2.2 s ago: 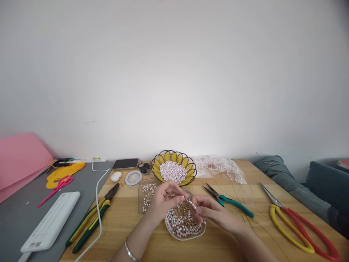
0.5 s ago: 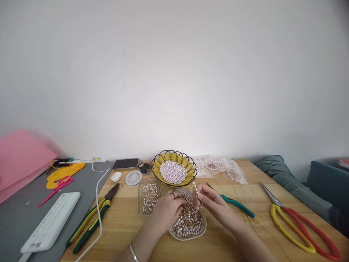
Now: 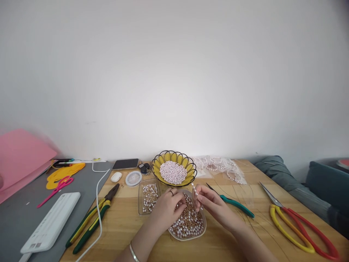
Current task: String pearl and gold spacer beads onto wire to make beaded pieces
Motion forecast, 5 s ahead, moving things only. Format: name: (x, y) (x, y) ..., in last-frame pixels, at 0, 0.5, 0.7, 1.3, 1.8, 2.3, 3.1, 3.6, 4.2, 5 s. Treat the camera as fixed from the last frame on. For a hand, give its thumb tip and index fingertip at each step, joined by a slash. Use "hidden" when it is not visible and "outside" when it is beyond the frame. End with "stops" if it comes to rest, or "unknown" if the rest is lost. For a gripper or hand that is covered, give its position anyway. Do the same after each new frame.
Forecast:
wire strand of pearl and gold beads: (196, 194) (197, 202) (196, 210) (196, 213) (196, 211) (200, 194) (199, 193) (198, 194) (197, 205) (196, 211)
left hand: (182, 205)/(185, 206) (189, 201)/(188, 202) (188, 200)/(187, 200) (187, 198)/(188, 198) (190, 202)/(191, 203) (191, 217)/(200, 215) (190, 218)/(194, 215) (196, 226)/(200, 227) (183, 193)/(179, 193) (186, 198)/(183, 195)
right hand: (196, 195)/(197, 200) (198, 205)/(199, 210) (198, 216)/(200, 217) (197, 217)/(198, 219) (197, 214)/(198, 216) (200, 196)/(201, 202) (200, 197)/(201, 203) (198, 197)/(199, 203) (198, 209)/(199, 211) (197, 214)/(198, 216)

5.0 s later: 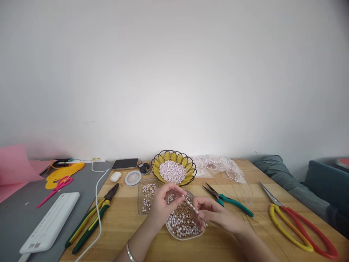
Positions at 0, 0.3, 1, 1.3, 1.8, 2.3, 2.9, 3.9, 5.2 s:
wire strand of pearl and gold beads: (196, 210) (197, 211) (197, 211) (197, 211) (197, 210) (195, 207) (195, 207) (192, 203) (197, 196)
left hand: (185, 197)/(183, 194) (185, 196)/(183, 196) (182, 195)/(179, 193) (182, 196)/(179, 191) (183, 194)/(179, 189) (179, 192)/(182, 191) (187, 200)/(187, 198) (185, 193)/(183, 195) (178, 204)/(183, 204)
right hand: (197, 213)/(198, 215) (197, 213)/(198, 215) (197, 214)/(199, 216) (197, 213)/(198, 215) (197, 213)/(198, 215) (195, 210)/(195, 214) (195, 208)/(196, 213) (193, 207)/(195, 211) (199, 200)/(199, 205)

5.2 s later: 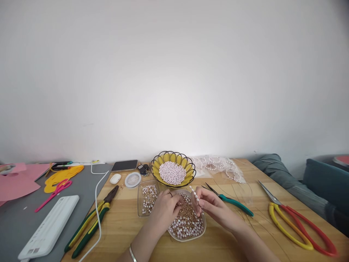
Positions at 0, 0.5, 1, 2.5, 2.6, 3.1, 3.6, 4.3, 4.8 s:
wire strand of pearl and gold beads: (196, 196) (196, 197) (196, 196) (196, 204) (195, 207) (195, 211) (195, 210) (194, 208) (193, 208)
left hand: (178, 205)/(183, 204) (179, 208)/(182, 207) (180, 210)/(182, 207) (186, 199)/(181, 192) (186, 200)/(182, 192) (186, 198)/(182, 190) (185, 200)/(181, 190) (185, 198)/(184, 199) (183, 193)/(180, 203)
right hand: (198, 201)/(198, 205) (198, 201)/(198, 205) (198, 200)/(198, 205) (196, 207)/(197, 210) (197, 210)/(198, 213) (197, 216)/(198, 218) (197, 214)/(198, 217) stops

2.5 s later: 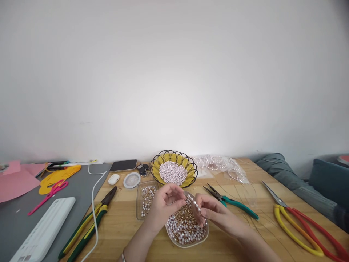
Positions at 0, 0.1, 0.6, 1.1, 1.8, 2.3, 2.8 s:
wire strand of pearl and gold beads: (198, 207) (198, 210) (198, 216) (198, 214) (197, 212) stops
left hand: (188, 203)/(182, 195) (188, 204)/(183, 194) (188, 202)/(183, 193) (187, 205)/(183, 193) (186, 202)/(185, 203) (184, 196)/(182, 207) (185, 198)/(180, 210)
right hand: (199, 211)/(200, 214) (200, 214)/(200, 217) (200, 221)/(201, 223) (200, 219)/(201, 222) stops

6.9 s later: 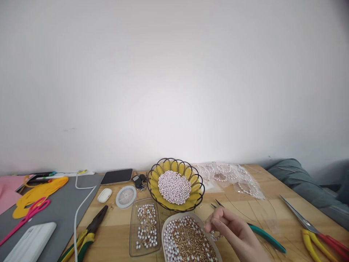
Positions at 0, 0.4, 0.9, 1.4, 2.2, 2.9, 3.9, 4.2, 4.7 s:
wire strand of pearl and gold beads: (214, 236) (211, 242) (197, 238) (197, 247) (187, 257) (198, 246) (201, 238) stops
right hand: (213, 215)/(212, 229) (198, 219)/(205, 229) (191, 215)/(193, 222) (192, 229)/(194, 234) (186, 252)/(189, 252) (194, 225)/(196, 233) (196, 217)/(198, 226) stops

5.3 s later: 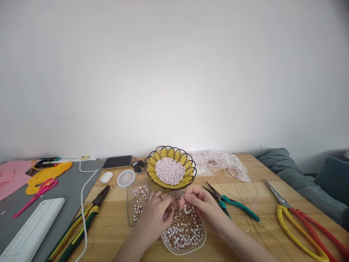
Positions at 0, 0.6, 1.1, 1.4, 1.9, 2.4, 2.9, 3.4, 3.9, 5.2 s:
wire strand of pearl and gold beads: (188, 210) (192, 229) (194, 230) (194, 230) (196, 230) (196, 230) (197, 230) (197, 230) (198, 230) (185, 225)
left hand: (168, 211)/(175, 211) (177, 205)/(177, 205) (175, 205)/(172, 205) (174, 202)/(173, 203) (177, 206)/(175, 205) (177, 207)/(173, 207) (177, 206)/(175, 202) (176, 210)/(173, 206) (176, 212)/(177, 209) (178, 208)/(178, 214)
right hand: (184, 194)/(186, 203) (179, 220)/(182, 223) (180, 220)/(184, 223) (179, 218)/(184, 222) (180, 218)/(185, 222) (180, 220)/(184, 224) (180, 219)/(184, 221) (181, 224)/(186, 225) (181, 222)/(185, 223) (177, 218)/(180, 221)

